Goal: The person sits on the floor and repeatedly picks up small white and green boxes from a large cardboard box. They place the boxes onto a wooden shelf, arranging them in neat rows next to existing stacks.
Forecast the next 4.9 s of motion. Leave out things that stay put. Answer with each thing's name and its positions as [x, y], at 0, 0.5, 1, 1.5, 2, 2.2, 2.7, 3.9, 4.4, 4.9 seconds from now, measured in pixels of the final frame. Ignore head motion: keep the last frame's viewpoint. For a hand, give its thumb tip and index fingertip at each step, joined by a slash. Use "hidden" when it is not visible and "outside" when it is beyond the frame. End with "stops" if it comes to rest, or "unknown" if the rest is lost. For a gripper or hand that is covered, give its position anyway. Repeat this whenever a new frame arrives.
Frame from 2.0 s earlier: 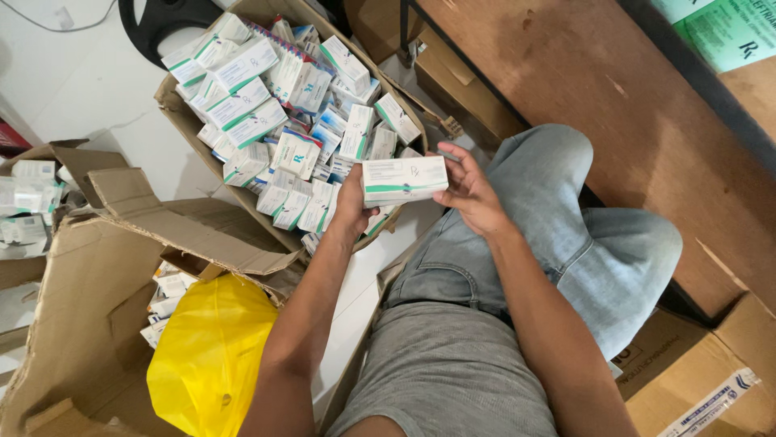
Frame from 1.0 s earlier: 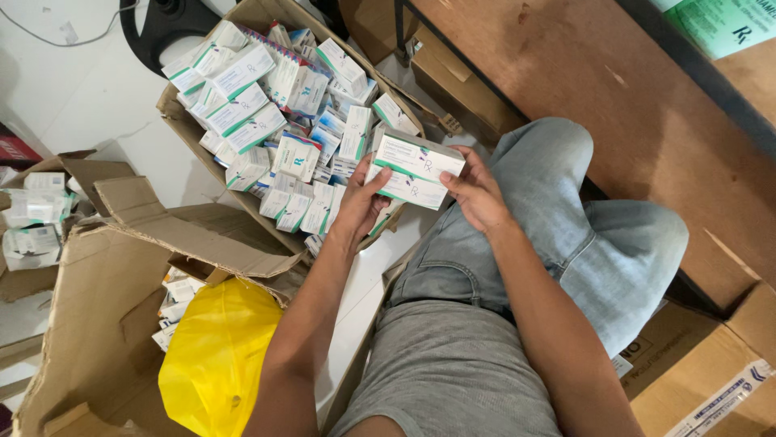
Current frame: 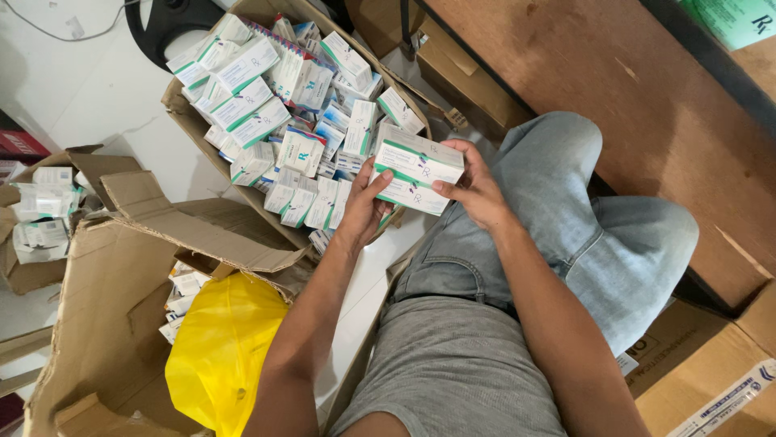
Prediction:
white and green medicine box: [420, 157] [423, 158] [421, 165] [525, 183] outside outside outside outside hidden hidden
white and green medicine box: [410, 192] [410, 193] [409, 194] [486, 217] outside outside outside outside hidden hidden
left hand: [387, 172]/[390, 156] [385, 173]/[388, 152] [381, 168]/[389, 158] [456, 173]/[469, 150] outside outside [775, 120]/outside [689, 212]/outside [396, 227]/[396, 200] [397, 212]/[361, 184]
right hand: [433, 186]/[444, 147] [440, 190]/[444, 149] [429, 202]/[441, 153] [516, 228]/[553, 183] outside outside outside [729, 199]/[773, 174] [401, 220]/[395, 207] [402, 210]/[402, 188]

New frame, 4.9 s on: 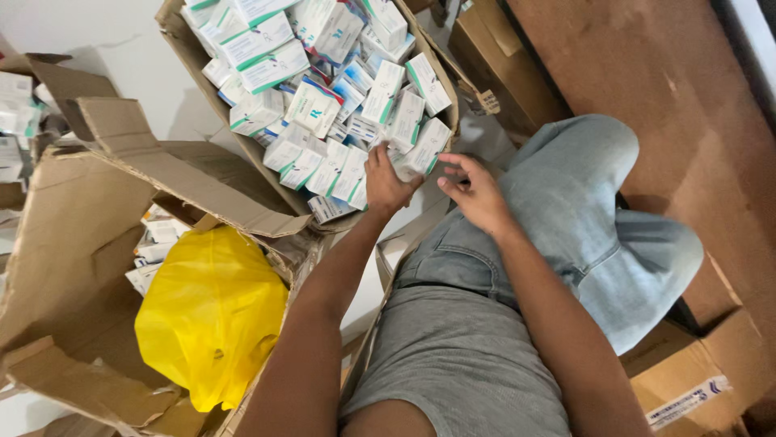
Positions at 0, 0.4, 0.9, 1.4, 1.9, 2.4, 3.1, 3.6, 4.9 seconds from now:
white and green medicine box: hidden hidden [404, 121] [426, 128] [488, 138] [493, 141] [472, 166] [466, 169] outside
white and green medicine box: hidden hidden hidden hidden [422, 142] [402, 132] [476, 141] [460, 136] outside
left hand: [422, 180]/[386, 144] [430, 159]/[389, 151] [414, 133]/[401, 147] [404, 159]/[410, 164] [437, 169]/[408, 148] [388, 156]/[387, 150] [451, 173]/[453, 126] [456, 180]/[443, 121] outside
right hand: [438, 180]/[440, 156] [448, 174]/[451, 151] [451, 171]/[453, 148] [477, 147]/[503, 121] [515, 143]/[508, 140] [517, 151]/[524, 126] [535, 137]/[490, 132] [517, 140]/[486, 130] outside

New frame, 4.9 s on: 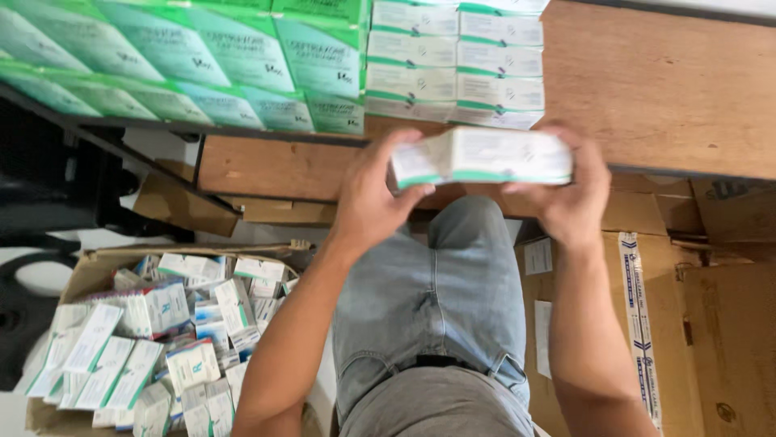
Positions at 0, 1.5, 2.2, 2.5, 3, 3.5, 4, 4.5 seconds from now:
white and green medicine box: [420, 163] [418, 115] [432, 119] [458, 39] [447, 56] [439, 31] [440, 49] hidden
white and green medicine box: [509, 155] [539, 123] [552, 134] [566, 72] [548, 69] [530, 37] [532, 47] hidden
left hand: [431, 187]/[416, 133] [408, 138]/[423, 100] [420, 137]/[428, 82] [441, 82]/[443, 11] [417, 63]/[441, 18] [435, 54]/[442, 8] [452, 41]/[451, 7] [448, 265]/[430, 219]
right hand: [499, 188]/[540, 136] [537, 144]/[568, 97] [558, 153]/[581, 105] [569, 104]/[601, 56] [567, 94]/[589, 47] [559, 63]/[569, 20] [542, 62]/[574, 12] [566, 68]/[595, 55]

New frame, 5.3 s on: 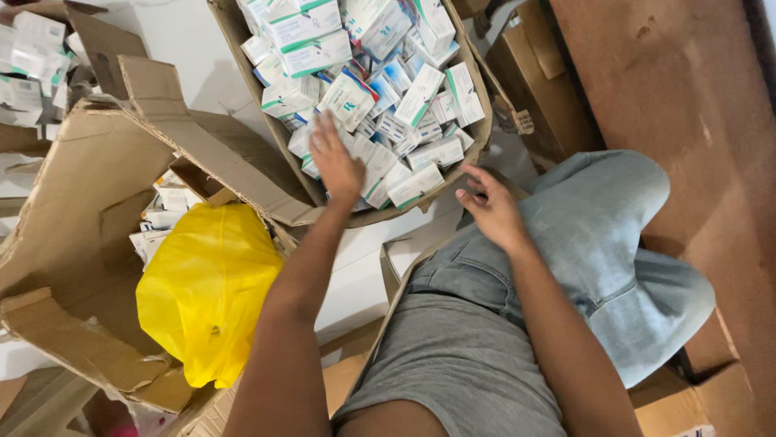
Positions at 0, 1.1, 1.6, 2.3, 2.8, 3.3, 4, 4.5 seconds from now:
white and green medicine box: hidden [326, 150] [331, 146] [324, 160] [390, 173] [577, 217] [646, 296] [620, 283]
white and green medicine box: hidden [352, 165] [352, 165] [335, 174] [412, 185] [605, 250] [666, 308] outside
left hand: [361, 159]/[331, 115] [336, 168]/[317, 128] [333, 169]/[318, 130] [333, 172]/[317, 137] [404, 185]/[382, 154] [575, 258]/[579, 181] [646, 305]/[656, 256] [623, 302]/[626, 233]
right hand: [459, 192]/[465, 164] [458, 195]/[460, 170] [458, 194]/[461, 169] [458, 194]/[460, 170] [457, 198]/[470, 157] [619, 245]/[645, 192] outside/[751, 254] outside

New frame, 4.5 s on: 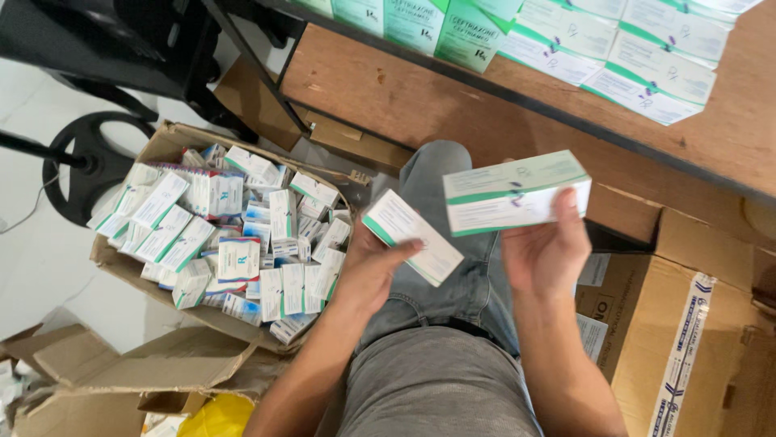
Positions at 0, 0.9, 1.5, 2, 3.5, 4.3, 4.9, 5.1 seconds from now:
white and green medicine box: [412, 237] [544, 157] outside outside hidden hidden hidden hidden
white and green medicine box: [517, 193] [587, 177] outside [661, 20] hidden hidden hidden hidden
white and green medicine box: [272, 295] hidden hidden hidden hidden [260, 291] [280, 264] [298, 252]
left hand: [417, 248]/[392, 203] [558, 198]/[513, 99] [552, 95]/[551, 21] [529, 14]/outside [364, 248]/[352, 236] [297, 302]/[259, 292] [303, 277]/[298, 261] [310, 268]/[302, 247]
right hand: [567, 194]/[553, 158] [562, 214]/[632, 170] [565, 23]/outside [662, 56]/outside [350, 246]/[351, 238] [334, 256]/[328, 240] [332, 245]/[326, 227] [338, 232]/[334, 212]

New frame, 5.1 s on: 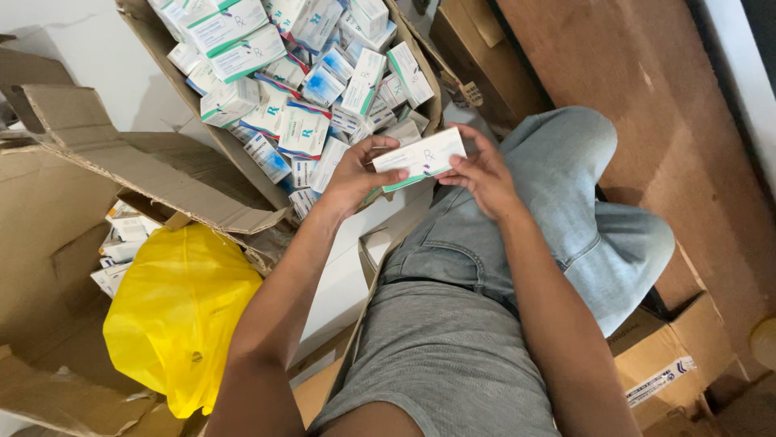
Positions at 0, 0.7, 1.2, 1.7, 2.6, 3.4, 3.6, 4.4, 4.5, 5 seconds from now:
white and green medicine box: [420, 159] [428, 153] [428, 148] [469, 135] [468, 153] [485, 151] [492, 149] [502, 146] [500, 146] [493, 145]
white and green medicine box: [330, 164] [332, 168] [344, 162] [372, 155] [379, 159] [402, 160] [409, 158] [417, 153] [417, 154] [396, 149]
left hand: [405, 178]/[399, 146] [348, 187]/[311, 174] [348, 182]/[330, 172] [344, 149]/[353, 140] [366, 147]/[354, 139] [391, 165]/[366, 141] [402, 165]/[373, 135] [419, 161]/[382, 135] [418, 162]/[381, 135] [399, 167]/[381, 138]
right hand: [452, 157]/[452, 128] [460, 154]/[460, 137] [463, 153]/[466, 132] [505, 147]/[514, 128] [518, 140]/[492, 141] [512, 146]/[501, 136] [509, 150]/[508, 136] [535, 141]/[521, 131] [534, 141]/[520, 131] [521, 143]/[506, 137]

